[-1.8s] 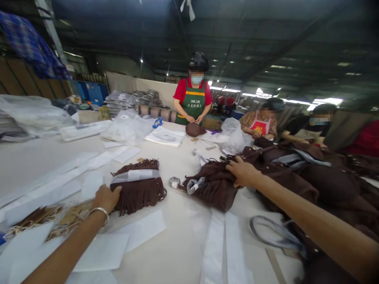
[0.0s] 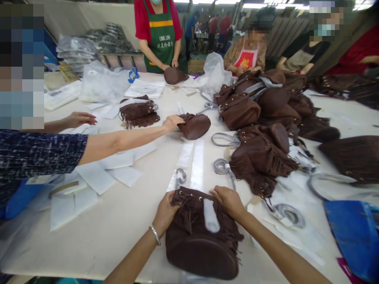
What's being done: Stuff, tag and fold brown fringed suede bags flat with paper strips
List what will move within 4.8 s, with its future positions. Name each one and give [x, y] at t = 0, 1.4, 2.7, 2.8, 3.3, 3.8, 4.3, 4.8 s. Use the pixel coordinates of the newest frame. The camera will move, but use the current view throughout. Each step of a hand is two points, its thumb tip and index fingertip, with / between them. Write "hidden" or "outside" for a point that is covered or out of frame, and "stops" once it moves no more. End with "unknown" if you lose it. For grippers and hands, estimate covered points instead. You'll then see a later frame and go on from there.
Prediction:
brown fringed suede bag with wrapped strap: [201, 233] [202, 248] [201, 244] [197, 243] [192, 241] [194, 222] [197, 226] [201, 222]
left hand: [183, 202]/[179, 190] [183, 270]/[162, 227] [186, 263]/[187, 258] [186, 260]/[187, 255] [179, 258]/[177, 251] [182, 248]/[176, 240] [189, 260]/[207, 249] [220, 252]/[213, 247]
right hand: [214, 190]/[216, 194] [210, 253]/[200, 239] outside/[190, 277] outside/[178, 273] [182, 229]/[168, 217] [170, 189]/[174, 188] [239, 249]/[230, 234] [236, 229]/[229, 225]

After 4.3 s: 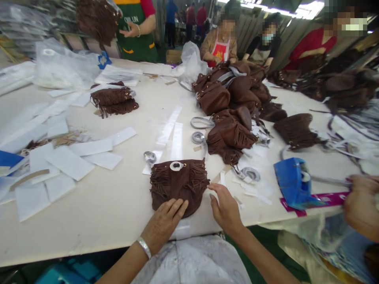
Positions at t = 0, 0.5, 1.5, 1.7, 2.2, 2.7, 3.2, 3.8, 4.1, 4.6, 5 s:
brown fringed suede bag with wrapped strap: [178, 187] [180, 185] [183, 186] [182, 186] [182, 186] [186, 186] [185, 186] [184, 186] [185, 186] [186, 185] [192, 184]
left hand: [173, 215]/[188, 204] [198, 205]/[193, 204] [190, 206]/[191, 201] [190, 208]/[191, 203] [190, 212]/[190, 202] [198, 214]/[200, 190] [199, 216]/[200, 189] [198, 215]/[201, 189] [197, 215]/[201, 190] [199, 218]/[201, 190] [211, 187]/[214, 179]
right hand: [211, 197]/[204, 188] [211, 187]/[205, 185] [205, 205]/[202, 206] [205, 205]/[204, 203] [203, 204]/[200, 205] [210, 205]/[204, 195] [206, 208]/[203, 212] [205, 198]/[208, 201] [211, 199]/[211, 203] [211, 205]/[206, 195] [214, 204]/[213, 199]

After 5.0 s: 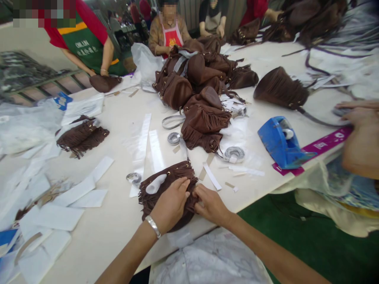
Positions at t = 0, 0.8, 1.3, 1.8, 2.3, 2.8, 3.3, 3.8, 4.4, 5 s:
left hand: [186, 192]/[190, 180] [187, 162]/[183, 159] [195, 208]/[191, 190] [180, 229]/[184, 209] [184, 232]/[183, 211] [187, 226]/[193, 215] [198, 202]/[200, 202] [196, 209]/[197, 209] [186, 205]/[189, 194] [185, 205]/[189, 193]
right hand: [200, 204]/[195, 200] [204, 205]/[198, 202] [204, 206]/[199, 200] [201, 206]/[200, 208] [183, 214]/[176, 214] [180, 163]/[178, 162] [175, 162]/[177, 161] [176, 164]/[176, 162] [197, 198]/[199, 205] [190, 202]/[193, 208]

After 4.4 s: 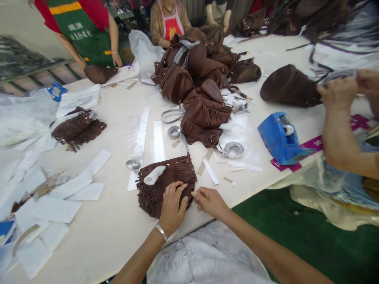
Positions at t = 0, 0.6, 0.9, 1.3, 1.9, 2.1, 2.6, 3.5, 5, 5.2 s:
brown fringed suede bag with wrapped strap: [166, 186] [166, 186] [172, 184] [171, 187] [171, 187] [171, 185] [171, 190] [164, 192] [159, 200] [158, 204]
left hand: [184, 198]/[187, 187] [183, 198]/[187, 187] [193, 171]/[190, 169] [191, 164]/[185, 164] [183, 157]/[179, 159] [183, 157]/[179, 160] [178, 158]/[175, 161] [182, 211]/[189, 198] [166, 235]/[161, 219] [166, 242]/[161, 225]
right hand: [195, 192]/[197, 199] [188, 195]/[191, 201] [190, 196]/[193, 199] [190, 195]/[191, 199] [194, 198]/[192, 199] [194, 197]/[192, 200] [198, 192]/[197, 194] [201, 194]/[197, 192] [178, 207]/[161, 209] [171, 219]/[153, 224]

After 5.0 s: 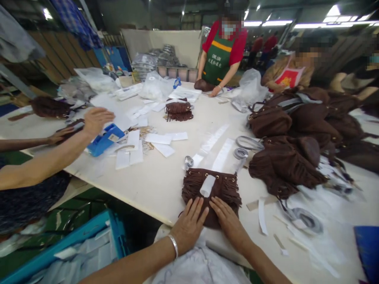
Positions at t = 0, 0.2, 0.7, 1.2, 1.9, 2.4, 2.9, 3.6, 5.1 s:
left hand: [201, 227]/[208, 212] [197, 232]/[204, 217] [179, 198]/[184, 193] [183, 194]/[185, 194] [185, 204]/[184, 198] [186, 209]/[183, 199] [188, 208]/[185, 200] [187, 208]/[186, 198] [188, 208]/[189, 198]
right hand: [221, 217]/[209, 205] [213, 220]/[200, 209] [199, 225]/[195, 205] [207, 221]/[195, 209] [203, 224]/[193, 211] [207, 175]/[205, 173] [186, 170]/[194, 171] [191, 164]/[195, 165] [204, 207]/[197, 200]

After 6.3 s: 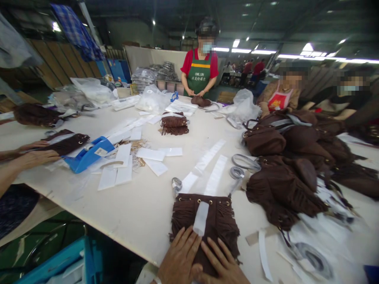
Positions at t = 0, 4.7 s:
long white translucent paper strip: [216, 175] [199, 172]
right hand: [205, 275]/[194, 270] [202, 159]/[199, 160]

